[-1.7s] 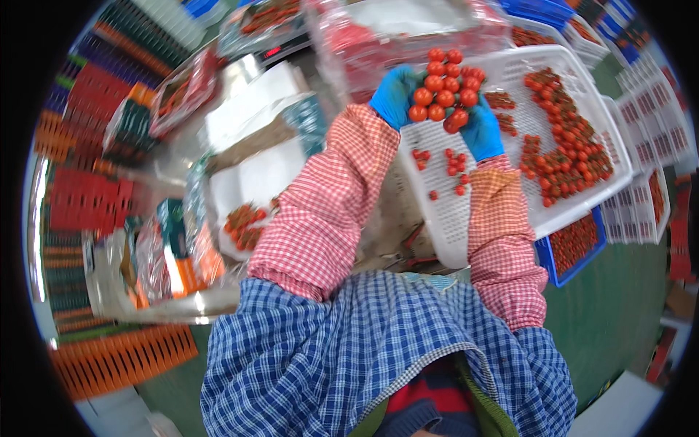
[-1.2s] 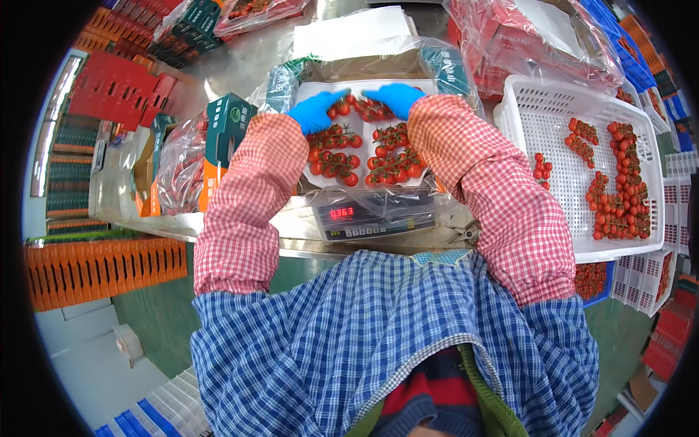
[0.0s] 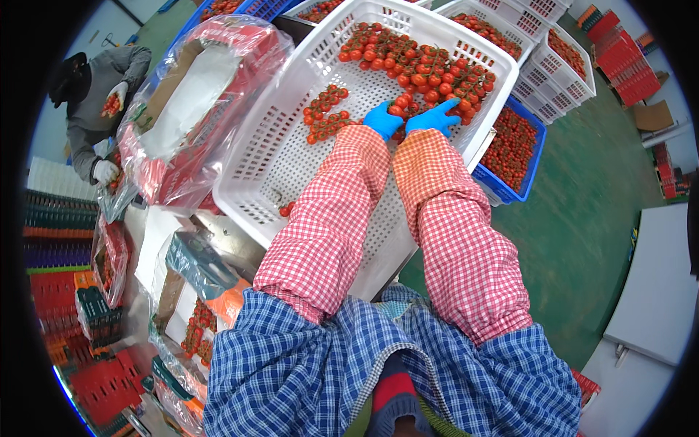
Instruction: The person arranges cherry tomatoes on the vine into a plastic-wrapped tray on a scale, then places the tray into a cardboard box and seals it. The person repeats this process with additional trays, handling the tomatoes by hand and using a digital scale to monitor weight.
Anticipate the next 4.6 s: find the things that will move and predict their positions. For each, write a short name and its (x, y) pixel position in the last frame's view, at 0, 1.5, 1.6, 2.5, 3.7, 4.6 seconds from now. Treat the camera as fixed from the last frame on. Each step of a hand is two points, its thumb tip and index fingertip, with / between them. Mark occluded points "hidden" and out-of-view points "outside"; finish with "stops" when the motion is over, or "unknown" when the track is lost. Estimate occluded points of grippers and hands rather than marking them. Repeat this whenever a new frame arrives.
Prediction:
cherry tomato vine cluster: hidden hidden hidden (358, 98) (188, 297) (193, 315)
cherry tomato vine cluster: hidden (472, 85) (476, 73) (463, 70) (174, 311) (187, 283)
cherry tomato vine cluster: (402, 108) (376, 149) stops
left hand: (401, 120)/(391, 110) (166, 261)/(165, 239) (182, 225)/(183, 201) (352, 96)/(367, 83) (179, 293)/(174, 290) (195, 317)/(185, 298)
right hand: (418, 121)/(459, 104) (395, 76)/(429, 53) (446, 71)/(483, 59) (469, 54)/(469, 59) (191, 312)/(174, 292) (194, 267)/(175, 267)

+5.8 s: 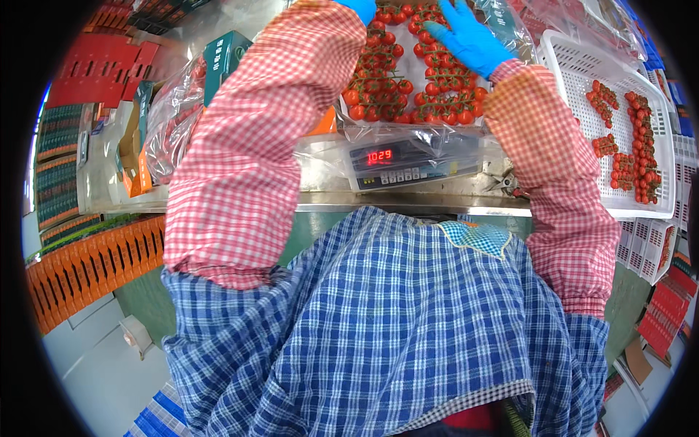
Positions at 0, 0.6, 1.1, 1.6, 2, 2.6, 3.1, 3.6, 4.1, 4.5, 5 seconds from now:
cherry tomato vine cluster: (604, 145) (604, 145) (599, 136) (618, 116) (612, 102) hidden hidden hidden hidden hidden hidden
cherry tomato vine cluster: (600, 107) (600, 107) (600, 107) (565, 64) (486, 2) hidden hidden hidden hidden hidden hidden
cherry tomato vine cluster: (606, 94) (606, 94) (606, 94) (606, 94) (606, 94) (606, 94) (606, 94) (606, 94) (606, 94) (606, 94) (590, 96)
cherry tomato vine cluster: (625, 172) (625, 172) (625, 172) (625, 172) (625, 172) (625, 172) (625, 172) (625, 172) (625, 172) (615, 162) (605, 137)
left hand: (351, 11)/(347, 2) (345, 15)/outside (589, 94)/(600, 90) (583, 117)/(583, 110) (475, 24)/outside (385, 221)/(392, 189) (389, 296)/(386, 279) (378, 271)/(376, 237) (454, 118)/(471, 93) (607, 102)/(613, 94) (586, 102)/(588, 87)
right hand: (434, 29)/outside (541, 63)/(561, 49) (584, 134)/(609, 146) (624, 122)/(620, 107) (613, 112)/(601, 89) (467, 247)/(439, 199) (488, 313)/(463, 282) (482, 267)/(463, 246) (595, 124)/(613, 136) (612, 161)/(623, 183) (602, 140)/(614, 144)

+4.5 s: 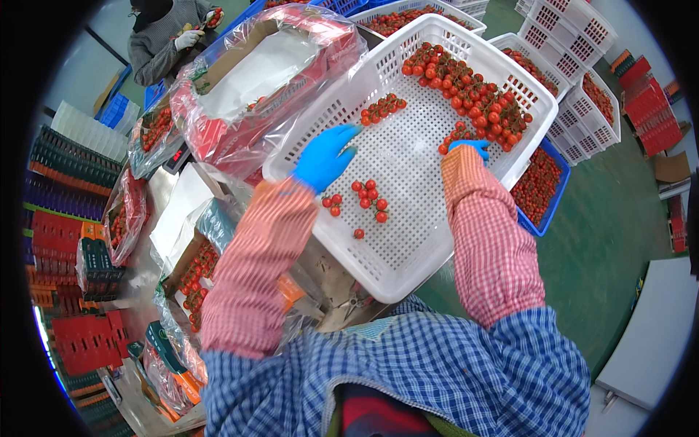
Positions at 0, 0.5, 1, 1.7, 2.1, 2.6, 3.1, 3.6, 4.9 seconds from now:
cherry tomato vine cluster: (382, 108) (381, 120) (177, 238) hidden hidden hidden hidden hidden hidden
cherry tomato vine cluster: (461, 139) (426, 135) (388, 134) hidden hidden hidden hidden hidden hidden
cherry tomato vine cluster: hidden (401, 146) (401, 146) (401, 146) (393, 137) (504, 80) (497, 75) (388, 136) hidden
cherry tomato vine cluster: hidden hidden hidden hidden hidden (423, 61) (406, 69) (305, 161) hidden
left hand: (354, 151)/(357, 128) (379, 134)/(372, 115) (184, 255)/(183, 218) (240, 331)/(213, 300) (219, 271)/(199, 243) (436, 75)/(432, 63) (422, 78)/(422, 70) (289, 158)/(311, 140) (308, 132)/(313, 109)
right hand: (457, 142)/(487, 143) (427, 142)/(444, 126) (392, 111)/(372, 117) (252, 321)/(225, 299) (381, 153)/(393, 115) (500, 68)/(496, 66) (511, 65)/(497, 62) (399, 119)/(369, 113) (487, 100)/(501, 99)

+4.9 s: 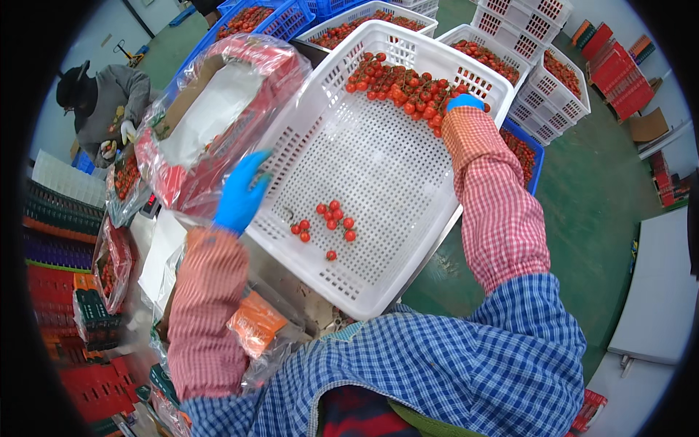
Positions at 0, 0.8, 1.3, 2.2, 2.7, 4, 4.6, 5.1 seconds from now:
cherry tomato vine cluster: (464, 107) (456, 110) (463, 100) (208, 286) (197, 274) hidden hidden hidden
cherry tomato vine cluster: hidden (395, 99) (413, 90) (156, 305) (184, 290) hidden hidden hidden
left hand: (264, 179)/(266, 154) (413, 115)/(398, 104) (433, 103)/(406, 88) (158, 303)/(155, 279) (186, 295)/(171, 277) (217, 266)/(186, 241) (224, 347)/(192, 323) (202, 317)/(174, 302)
right hand: (446, 107)/(461, 102) (446, 93)/(455, 99) (485, 98)/(463, 82) (234, 292)/(201, 256) (201, 264)/(181, 263) (248, 327)/(216, 307) (232, 354)/(207, 319) (244, 358)/(210, 328)

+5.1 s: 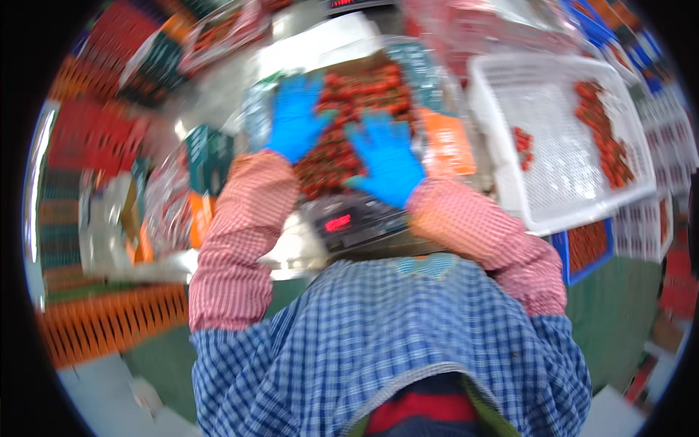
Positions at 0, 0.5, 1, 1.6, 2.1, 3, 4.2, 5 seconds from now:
cherry tomato vine cluster: hidden hidden hidden (574, 134) (574, 134) (470, 96) hidden hidden
cherry tomato vine cluster: hidden hidden hidden (553, 124) (551, 149) (369, 82) hidden hidden
left hand: (328, 119)/(314, 84) (330, 74)/(320, 51) (574, 117)/(576, 99) (558, 134)/(558, 121) (548, 160)/(550, 133) (346, 58)/(370, 55) (339, 187)/(351, 148) (315, 147)/(307, 104)
right hand: (348, 180)/(352, 124) (560, 133)/(569, 112) (607, 133)/(605, 145) (584, 122)/(580, 116) (587, 146)/(598, 149) (482, 104)/(464, 70) (364, 169)/(353, 124) (468, 118)/(490, 85)

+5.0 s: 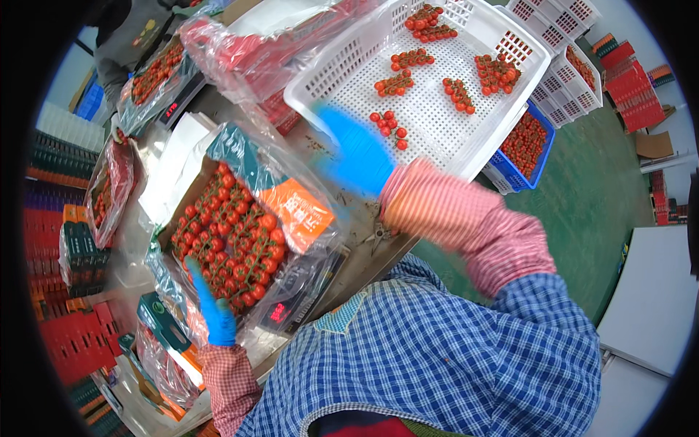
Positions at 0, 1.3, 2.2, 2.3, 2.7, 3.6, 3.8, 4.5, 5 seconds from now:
cherry tomato vine cluster: (459, 95) (493, 33) (236, 251) (233, 253) hidden hidden hidden hidden hidden
cherry tomato vine cluster: (412, 59) (437, 36) (383, 85) (383, 85) (397, 66) (377, 36) (328, 55) (172, 266) hidden
cherry tomato vine cluster: (435, 34) (435, 34) (435, 34) (435, 34) (435, 34) (416, 43) (387, 49) (184, 237) hidden
left hand: (226, 290)/(195, 258) (435, 48)/(431, 42) (228, 262)/(211, 236) (229, 264)/(211, 241) (197, 222)/(184, 201) (366, 44)/(376, 44) (292, 52)/(335, 57) (194, 242)/(176, 220) (223, 281)/(194, 247)
right hand: (325, 165)/(326, 114) (505, 35)/(482, 22) (254, 241)/(221, 227) (257, 250)/(225, 235) (382, 83)/(377, 64) (412, 39)/(404, 40) (385, 45)/(373, 52) (205, 202)/(180, 203) (249, 272)/(207, 252)

